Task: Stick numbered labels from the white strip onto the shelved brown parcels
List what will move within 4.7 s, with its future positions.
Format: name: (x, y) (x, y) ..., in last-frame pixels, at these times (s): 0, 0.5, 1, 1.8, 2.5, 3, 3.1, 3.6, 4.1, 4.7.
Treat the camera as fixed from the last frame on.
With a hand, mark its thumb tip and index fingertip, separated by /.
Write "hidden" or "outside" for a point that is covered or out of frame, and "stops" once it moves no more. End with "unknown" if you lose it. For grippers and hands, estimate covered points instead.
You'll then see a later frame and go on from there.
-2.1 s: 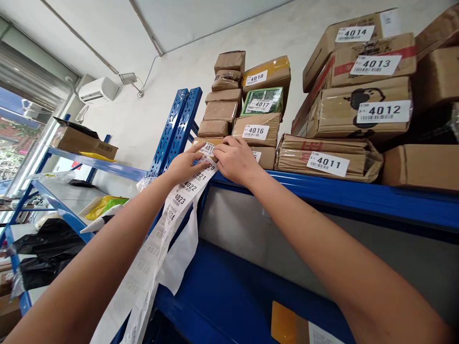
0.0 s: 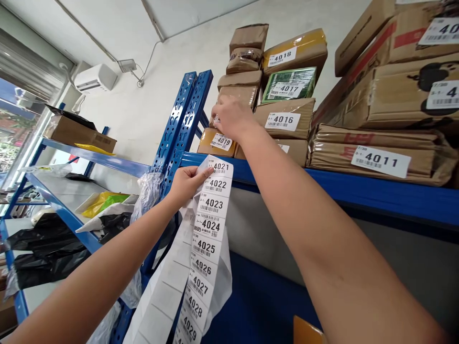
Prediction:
long white label strip: (205, 248) (212, 244) (215, 238) (205, 223) (207, 219) (206, 219) (208, 218) (209, 207) (207, 209) (257, 260)
white label 4021: (220, 168) (212, 154) (216, 145) (236, 98) stops
white label 4022: (217, 185) (214, 177) (223, 162) (219, 142) (218, 140) (216, 134) (214, 128) (245, 75) (243, 79) (269, 66)
left hand: (214, 169)/(197, 184) (207, 158)/(196, 174) (218, 151)/(213, 162) (210, 156)/(202, 168) (211, 152)/(208, 162) (211, 138)/(209, 141) (208, 130)/(201, 143) (219, 142)/(198, 154) (218, 143)/(198, 155) (264, 194)/(247, 205)
right hand: (206, 116)/(211, 119) (207, 162)/(212, 157) (217, 140)/(222, 140) (258, 71)/(263, 66) (211, 150)/(218, 145) (220, 135)/(224, 132) (217, 127)/(220, 126) (251, 68)/(252, 65) (243, 80)/(255, 49) (288, 186)/(281, 177)

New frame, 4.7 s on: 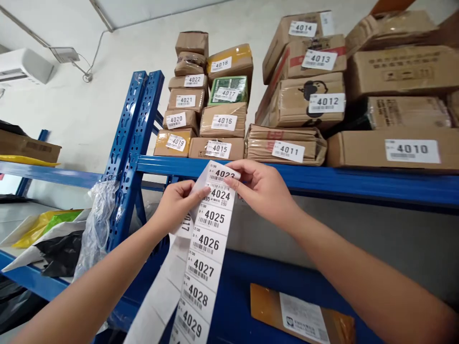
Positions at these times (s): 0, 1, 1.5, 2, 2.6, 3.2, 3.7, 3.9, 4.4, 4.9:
long white label strip: (205, 248) (254, 321) (257, 320) (264, 331) (262, 337) (262, 337) (262, 337) (261, 337) (260, 336) (258, 334)
flat parcel with yellow tape: (301, 317) (307, 319) (318, 322) (319, 325) (317, 327) (315, 326) (314, 326) stops
left hand: (210, 190)/(199, 201) (247, 249)/(238, 254) (249, 255)/(241, 256) (252, 256)/(244, 261) stops
right hand: (225, 181)/(221, 174) outside/(330, 323) outside outside outside stops

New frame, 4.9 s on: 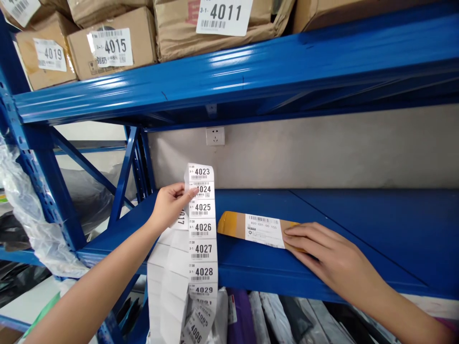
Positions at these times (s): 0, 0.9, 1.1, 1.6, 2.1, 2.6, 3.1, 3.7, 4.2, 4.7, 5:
long white label strip: (202, 250) (204, 219) (206, 221) (207, 228) (206, 224) (205, 219) (205, 220) (205, 218) (203, 203) (191, 192) (189, 192)
white label 4011: (224, 14) (224, 14) (224, 14) (224, 14) (224, 14) (224, 14) (213, 22) (206, 19) outside hidden outside
left hand: (199, 191)/(196, 197) (203, 178)/(201, 183) (205, 186)/(203, 191) (199, 183)/(199, 189) (197, 182)/(198, 189) (198, 181)/(199, 188) (198, 181)/(200, 188) (200, 182)/(200, 188) (177, 86)/(171, 108) (181, 86)/(168, 109) (182, 87)/(163, 111)
right hand: (294, 245)/(284, 244) (294, 266)/(288, 257) (293, 268)/(289, 260) (284, 253)/(297, 266) (251, 50)/(261, 13) outside (228, 31)/(226, 21) (194, 8)/(211, 30) outside unknown

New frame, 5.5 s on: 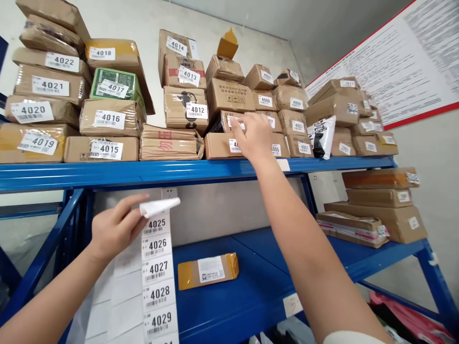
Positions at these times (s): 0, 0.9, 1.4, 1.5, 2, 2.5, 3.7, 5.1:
long white label strip: (158, 269) (153, 277) (179, 217) (174, 216) (178, 216) (180, 214) (177, 211) hidden
white label 4012: (197, 111) (197, 114) (197, 114) (195, 114) (221, 99) (239, 96) hidden hidden
left hand: (148, 212)/(142, 215) (159, 233)/(153, 240) (188, 141)/(181, 145) (188, 139)/(182, 143) (189, 144)/(181, 145) (191, 143)/(186, 142) (188, 142)/(189, 138) unknown
right hand: (228, 122)/(226, 122) (187, 112)/(195, 105) (195, 110)/(204, 106) (195, 112)/(205, 108) (225, 86)/(228, 91) (233, 94)/(237, 92) (188, 74)/(183, 70) (199, 75)/(188, 72)

